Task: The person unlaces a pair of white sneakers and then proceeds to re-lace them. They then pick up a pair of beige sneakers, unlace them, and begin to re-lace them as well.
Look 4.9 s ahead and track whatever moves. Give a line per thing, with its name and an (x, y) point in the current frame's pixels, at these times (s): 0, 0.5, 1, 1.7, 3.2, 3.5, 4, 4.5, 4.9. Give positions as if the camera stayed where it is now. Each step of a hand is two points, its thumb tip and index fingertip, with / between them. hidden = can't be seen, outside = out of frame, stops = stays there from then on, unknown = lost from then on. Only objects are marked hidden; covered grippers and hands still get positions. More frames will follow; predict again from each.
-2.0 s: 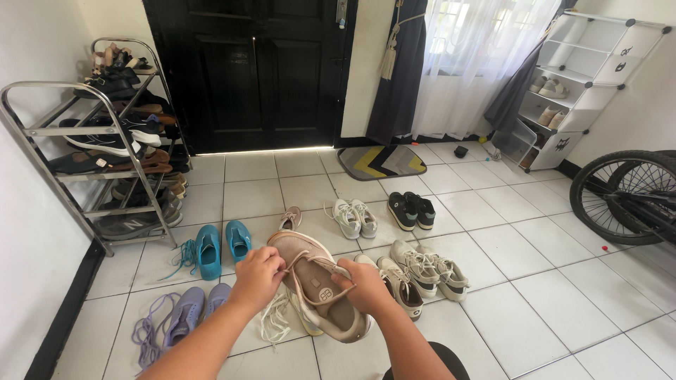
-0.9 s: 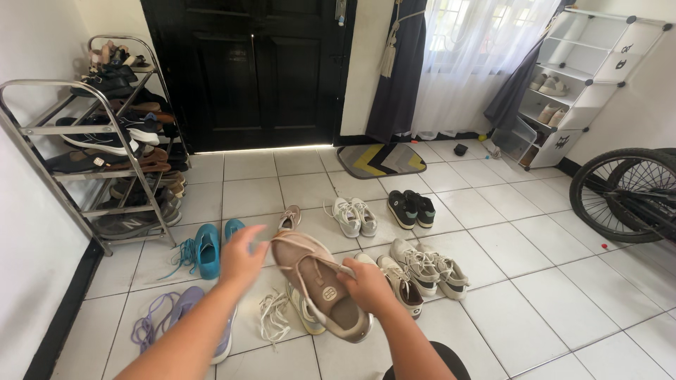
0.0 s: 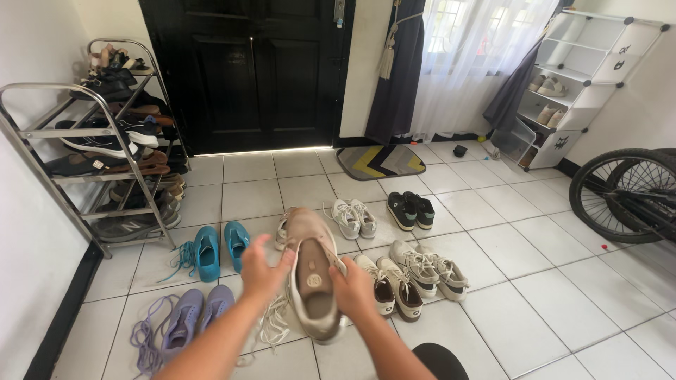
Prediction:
beige sneaker: (313, 274) (293, 290) (302, 317) (295, 320) (292, 284) (290, 290) (307, 295) (314, 302) (323, 292)
beige shoelace: (327, 251) (305, 247) (344, 240) (344, 217) (296, 247) (306, 263) (327, 273) (322, 269) (346, 234)
left hand: (291, 255)/(267, 236) (283, 277)/(287, 264) (287, 307)/(291, 293) (283, 305)/(283, 297) (283, 263)/(285, 257) (287, 270)/(291, 257) (301, 283)/(305, 273) (309, 291)/(315, 279) (309, 286)/(310, 279)
right hand: (332, 267)/(337, 265) (310, 248)/(314, 245) (346, 217)/(348, 221) (438, 158)/(427, 164) (285, 245)/(288, 226) (285, 262)/(288, 253) (297, 256)/(303, 256) (321, 279)/(326, 271) (358, 195)/(353, 200)

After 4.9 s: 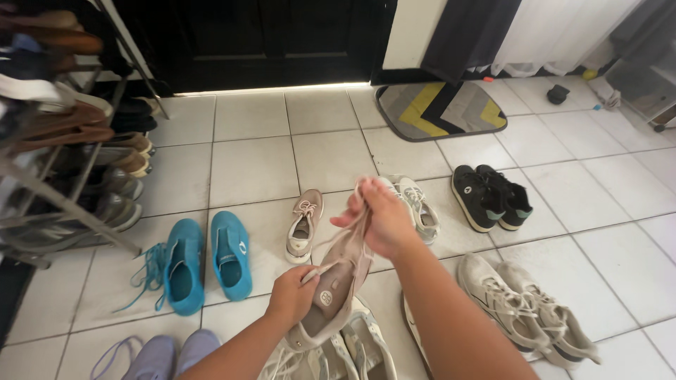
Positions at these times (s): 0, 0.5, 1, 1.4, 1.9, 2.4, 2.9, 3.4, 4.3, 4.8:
beige sneaker: (334, 285) (348, 270) (349, 240) (369, 231) stops
beige sneaker: (303, 225) (303, 225) (303, 225) (307, 205) (313, 204) (322, 207) (345, 199) (340, 201) (362, 263) (355, 257)
beige shoelace: (354, 224) (450, 167) (444, 184) (392, 225) (399, 213) (398, 209) (416, 191) (383, 232) stops
beige shoelace: (304, 209) (304, 209) (304, 209) (313, 190) (311, 195) (320, 201) (343, 191) (339, 185) (362, 249) (364, 239)
left hand: (316, 276)/(317, 269) (330, 262)/(329, 262) (339, 245)/(331, 224) (331, 259)/(319, 225) (330, 245)/(330, 218) (354, 252)/(352, 235) (380, 243)/(374, 221) (336, 245)/(332, 234) (343, 296)/(335, 273) (337, 250)/(335, 242)
right hand: (366, 183)/(361, 189) (449, 141)/(470, 95) (451, 154)/(456, 128) (398, 189)/(402, 175) (375, 245)/(395, 233) (391, 236)/(412, 216) (413, 226)/(414, 215) (388, 217)/(390, 210) (365, 290)/(367, 287) (356, 267)/(358, 267)

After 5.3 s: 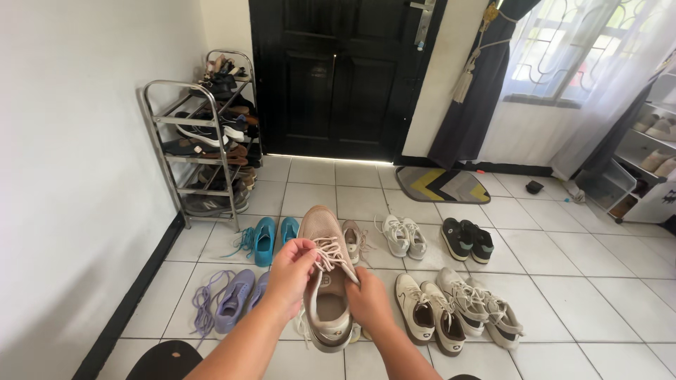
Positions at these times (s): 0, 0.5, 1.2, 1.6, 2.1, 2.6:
beige sneaker: (326, 274) (336, 289) (330, 281) (325, 278) (312, 277) (300, 281)
beige shoelace: (325, 252) (303, 256) (329, 256) (305, 254) (276, 254) (277, 247)
left hand: (315, 252)/(315, 249) (270, 236)/(268, 227) (328, 264)/(326, 266) (268, 238)/(275, 250) (221, 234)/(227, 243) (244, 229)/(253, 233)
right hand: (350, 278)/(350, 278) (358, 291)/(360, 291) (351, 285)/(353, 284) (350, 279)/(351, 279) (337, 276)/(336, 277) (317, 272)/(321, 283)

